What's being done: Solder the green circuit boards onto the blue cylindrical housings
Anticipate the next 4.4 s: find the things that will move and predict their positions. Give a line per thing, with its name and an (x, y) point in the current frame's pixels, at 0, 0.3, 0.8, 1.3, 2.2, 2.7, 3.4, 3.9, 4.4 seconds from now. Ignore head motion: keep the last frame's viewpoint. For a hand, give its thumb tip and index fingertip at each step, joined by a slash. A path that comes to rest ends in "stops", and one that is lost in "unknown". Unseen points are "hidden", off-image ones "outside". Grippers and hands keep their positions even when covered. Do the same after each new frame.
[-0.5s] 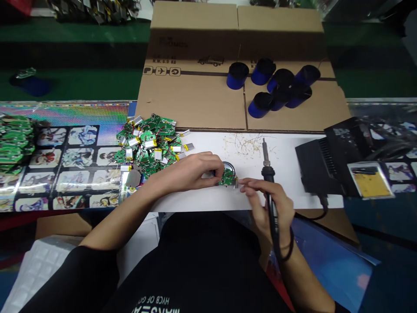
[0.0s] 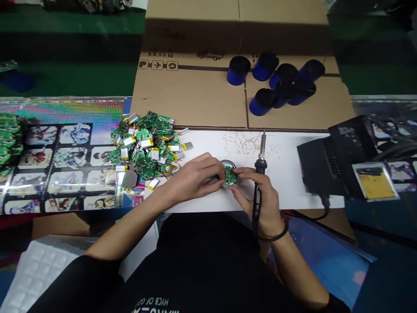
black soldering iron: (259, 184) (260, 179) (261, 175) (259, 176) (302, 204) (286, 224) (287, 225) (287, 225) (304, 226)
blue cylindrical housing: (227, 170) (228, 166) (227, 162) (230, 166) (236, 171) stops
green circuit board with battery: (230, 177) (230, 172) (231, 167) (234, 171) (239, 175) stops
left hand: (225, 182)/(225, 182) (226, 181)/(226, 182) (228, 179)/(226, 178) (228, 180)/(229, 178) (231, 177)/(228, 178) stops
right hand: (231, 189)/(239, 176) (232, 189)/(240, 176) (234, 185)/(240, 172) (237, 181)/(238, 172) (290, 197)/(297, 178) (267, 209)/(270, 207) (265, 211)/(268, 208) (265, 211)/(268, 207) (284, 209)/(286, 205)

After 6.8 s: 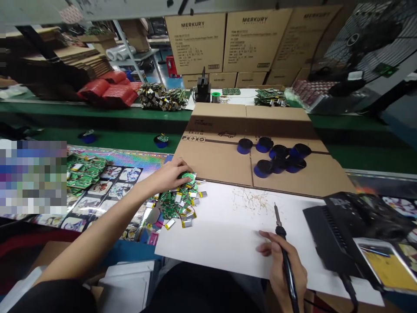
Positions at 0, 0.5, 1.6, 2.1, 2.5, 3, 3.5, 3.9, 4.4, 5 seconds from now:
black soldering iron: (285, 252) (270, 230) (316, 248) (273, 235) (240, 221) (240, 231) (245, 223) (246, 223) (247, 225) (240, 231)
blue cylindrical housing: (263, 169) (263, 169) (248, 200) (224, 220) stops
green circuit board with battery: (188, 179) (217, 184) (279, 223) (245, 230) (223, 221) (222, 221) (224, 224) (223, 223) (223, 223) (222, 228)
left hand: (191, 176)/(190, 173) (220, 183)/(216, 176) (251, 213)/(257, 192) (227, 224)/(227, 224) (220, 218)/(215, 218) (218, 216)/(216, 219) (221, 220)/(221, 224) (222, 223)/(221, 222) (217, 221)/(216, 223) (219, 226)/(219, 228)
right hand: (272, 242)/(268, 234) (244, 222)/(254, 214) (282, 229)/(299, 226) (252, 228)/(253, 220) (229, 218)/(223, 212) (228, 234)/(223, 226) (227, 223)/(228, 217) (227, 222)/(231, 217) (227, 229)/(228, 223) (227, 239)/(223, 232)

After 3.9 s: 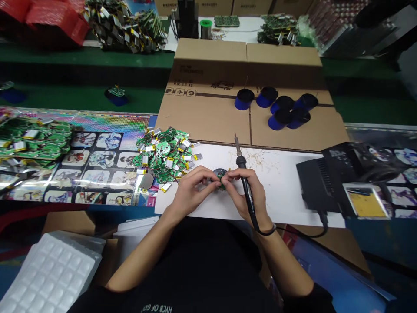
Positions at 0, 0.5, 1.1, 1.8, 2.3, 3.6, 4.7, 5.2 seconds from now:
black soldering iron: (245, 180) (246, 182) (238, 188) (279, 197) (270, 201) (255, 195) (278, 226) (269, 229)
right hand: (225, 181)/(229, 175) (225, 187)/(227, 182) (225, 195)/(222, 190) (262, 191)/(265, 188) (250, 196)/(252, 193) (234, 197)/(237, 186) (264, 216)/(264, 205) (253, 216)/(251, 212)

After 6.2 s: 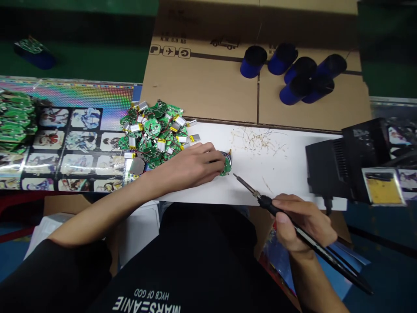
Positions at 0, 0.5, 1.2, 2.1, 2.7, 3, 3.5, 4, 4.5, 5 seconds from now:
black soldering iron: (292, 226) (294, 205) (293, 197) (283, 186) (282, 178) (274, 180) (275, 167) (279, 171) (297, 169) (294, 168)
blue cylindrical housing: (223, 162) (226, 162) (147, 56) outside stops
green circuit board with battery: (225, 165) (226, 166) (154, 69) hidden hidden hidden hidden hidden hidden hidden
blue cylindrical housing: (253, 62) (253, 62) (253, 62) (256, 58) (223, 165) stops
green circuit board with battery: hidden hidden hidden hidden hidden (187, 136) (236, 133) (241, 158) (250, 159) (260, 136)
left hand: (222, 171)/(219, 173) (220, 173)/(220, 172) (161, 90)/(141, 77) (262, 76)/(257, 48) (220, 177)/(221, 151) (192, 140)/(190, 136) (238, 130)/(233, 127) (262, 170)/(254, 157) (239, 142)/(237, 132) (260, 134)/(240, 134)
right hand: (275, 207)/(274, 202) (272, 196)/(291, 190) (275, 189)/(273, 181) (271, 189)/(264, 185) (260, 171)/(268, 163) (254, 174)/(258, 167) (238, 164)/(258, 151) (259, 165)/(257, 157) (261, 161)/(278, 154) (244, 166)/(282, 151)

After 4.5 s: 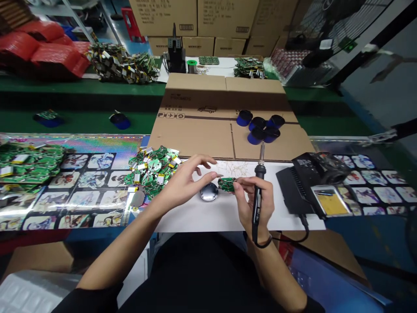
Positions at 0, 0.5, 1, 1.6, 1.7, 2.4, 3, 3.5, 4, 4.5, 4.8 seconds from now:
black soldering iron: (258, 190) (253, 188) (261, 181) (261, 192) (259, 192) (241, 198) (237, 193) (238, 191) (237, 191) (237, 192) (242, 194)
green circuit board with battery: (227, 184) (228, 168) (221, 182) (238, 188) (237, 188) (220, 193) (214, 191) stops
left hand: (216, 173)/(216, 166) (227, 167)/(217, 167) (219, 181)/(212, 179) (208, 185)/(205, 182) (208, 188)/(207, 183) (211, 192)/(208, 193) (212, 189)/(210, 192) (213, 190)/(212, 194) (215, 193)/(215, 196) (214, 193)/(214, 194) (209, 192)/(210, 195)
right hand: (235, 185)/(244, 179) (221, 190)/(244, 177) (239, 181)/(251, 173) (233, 198)/(247, 187) (232, 198)/(245, 187) (221, 204)/(225, 190) (219, 196)/(220, 187) (217, 191)/(223, 182) (221, 194)/(221, 186) (219, 193)/(222, 188) (226, 194)/(226, 190)

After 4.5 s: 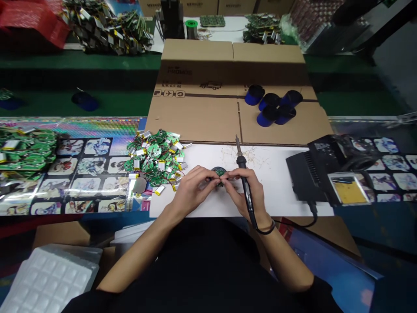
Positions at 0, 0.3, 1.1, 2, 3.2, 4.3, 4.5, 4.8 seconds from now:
black soldering iron: (245, 180) (250, 182) (275, 194) (264, 193) (264, 192) (240, 181) (237, 182) (238, 183)
right hand: (224, 180)/(228, 175) (232, 182)/(233, 178) (257, 188)/(260, 183) (246, 189)/(247, 186) (243, 191)/(247, 188) (221, 183)/(222, 179) (220, 183)/(220, 178) (222, 186)/(220, 181)

